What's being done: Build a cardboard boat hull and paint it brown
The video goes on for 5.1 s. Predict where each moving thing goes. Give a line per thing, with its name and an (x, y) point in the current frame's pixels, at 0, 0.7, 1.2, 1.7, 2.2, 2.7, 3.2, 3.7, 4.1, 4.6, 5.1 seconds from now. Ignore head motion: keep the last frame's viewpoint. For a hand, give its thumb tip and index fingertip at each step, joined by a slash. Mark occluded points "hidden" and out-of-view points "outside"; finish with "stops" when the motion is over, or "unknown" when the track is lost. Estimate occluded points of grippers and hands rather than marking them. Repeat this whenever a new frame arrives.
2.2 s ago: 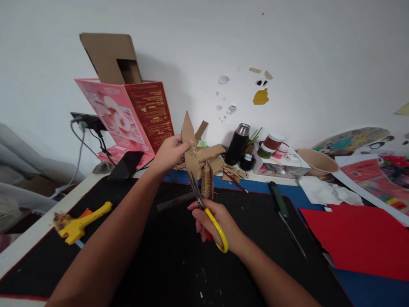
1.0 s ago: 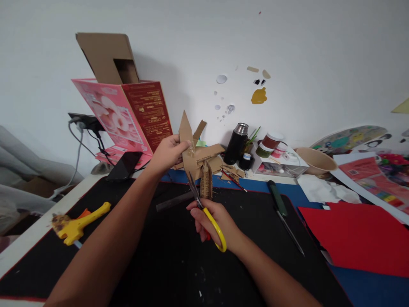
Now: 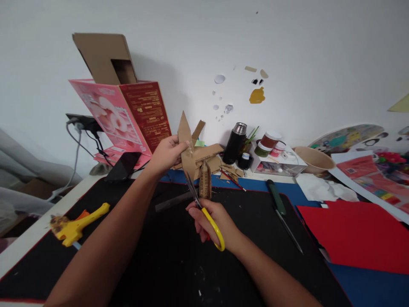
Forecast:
right hand: (189, 208)/(187, 213) (187, 208)/(191, 216) (186, 208)/(191, 215) (187, 210)/(192, 216) (190, 210)/(192, 218) (185, 211)/(189, 217) (183, 222)/(185, 213) (182, 221)/(183, 215) (184, 220)/(183, 215) (183, 223)/(183, 214) (186, 217)/(184, 213)

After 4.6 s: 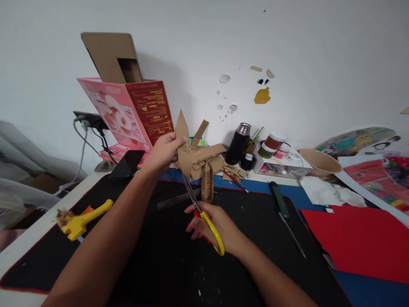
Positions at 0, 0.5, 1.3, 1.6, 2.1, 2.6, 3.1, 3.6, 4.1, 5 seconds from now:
leaf-shaped cardboard piece: (183, 144) (184, 144) (188, 146) (189, 147) (194, 150) (194, 152) (194, 152) (194, 151) (195, 151) (188, 146)
left hand: (189, 140)/(183, 143) (190, 141)/(184, 144) (194, 142)/(192, 143) (196, 144)/(193, 145) (199, 148)/(197, 150) (200, 150)/(198, 152) (201, 151)/(198, 152) (200, 151)/(195, 154) (200, 151)/(199, 152) (192, 143)/(188, 147)
right hand: (185, 222)/(185, 213) (187, 217)/(185, 213) (189, 213)/(186, 212) (189, 213)/(186, 212) (191, 206)/(188, 214) (187, 208)/(192, 216) (185, 209)/(192, 216) (186, 210)/(192, 217) (187, 211)/(193, 217) (184, 220)/(190, 226)

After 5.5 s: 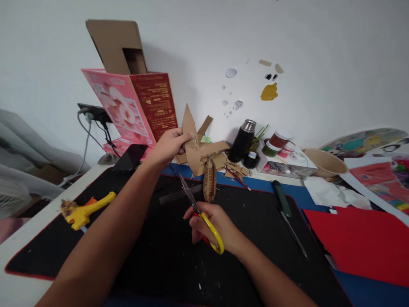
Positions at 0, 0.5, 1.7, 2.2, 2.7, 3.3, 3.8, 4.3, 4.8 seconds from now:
red and yellow scissors: (200, 213) (226, 196) (231, 192) (226, 193) (223, 194) (221, 196) stops
leaf-shaped cardboard piece: (192, 140) (202, 154) (222, 166) (216, 168) (213, 172) (208, 174) (207, 175) (205, 176) (192, 167)
left hand: (195, 136)/(191, 140) (209, 150)/(202, 154) unknown
right hand: (185, 219)/(185, 221) (220, 180)/(211, 186) (220, 183)/(220, 187) (214, 186)/(215, 189) (211, 189)/(213, 191) (208, 191)/(210, 193) (207, 192)/(210, 194) (205, 192)/(207, 194) (206, 192)/(206, 196)

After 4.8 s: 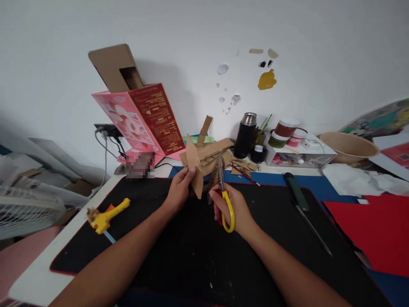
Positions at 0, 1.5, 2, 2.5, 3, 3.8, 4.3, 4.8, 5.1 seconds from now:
red and yellow scissors: (223, 196) (230, 193) (245, 183) (243, 183) (245, 183) (241, 185) (231, 191) (233, 189) (237, 191)
leaf-shaped cardboard piece: (194, 167) (215, 186) (231, 175) (231, 175) (232, 174) (226, 177) (215, 185) (193, 171) (193, 171)
left hand: (198, 168)/(199, 174) (217, 189)/(219, 202) (213, 193)/(216, 192) (214, 195)/(214, 191) (209, 191)/(213, 188) (211, 191)/(213, 191) (216, 193)/(220, 199) (199, 174)/(198, 179) (198, 174)/(199, 181)
right hand: (209, 190)/(211, 194) (214, 184)/(217, 188) (232, 171)/(235, 185) (231, 172)/(232, 185) (233, 171)/(235, 185) (228, 175)/(229, 187) (216, 185)/(220, 190) (220, 180)/(220, 185) (222, 183)/(222, 189)

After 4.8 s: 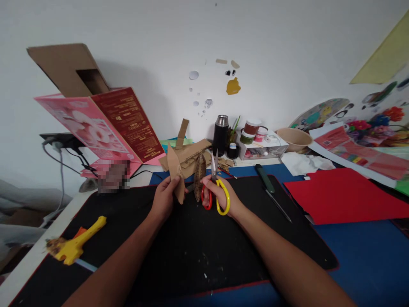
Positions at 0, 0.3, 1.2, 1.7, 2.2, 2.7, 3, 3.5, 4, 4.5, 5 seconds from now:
red and yellow scissors: (215, 185) (218, 186) (233, 217) (234, 222) stops
leaf-shaped cardboard piece: (176, 174) (176, 174) (177, 175) (177, 174) (173, 171) (183, 174) (192, 177) stops
cardboard boat hull: (199, 176) (199, 176) (199, 176) (203, 178) (181, 176) (190, 167) (202, 170) (191, 193) (192, 184) stops
left hand: (182, 176)/(182, 181) (182, 176)/(183, 183) (181, 177)/(185, 184) (182, 177)/(186, 182) (177, 175)/(181, 176) (186, 179)/(189, 179) (194, 185)/(196, 184) (194, 184)/(191, 171) (193, 182)/(194, 172) (193, 183)/(193, 172) (189, 180)/(191, 174)
right hand: (203, 179)/(203, 183) (204, 181)/(206, 187) (228, 213)/(226, 204) (208, 179)/(210, 184) (187, 176)/(191, 179) (190, 176)/(192, 180) (191, 179)/(196, 185) (198, 171)/(201, 178) (197, 172)/(201, 180) stops

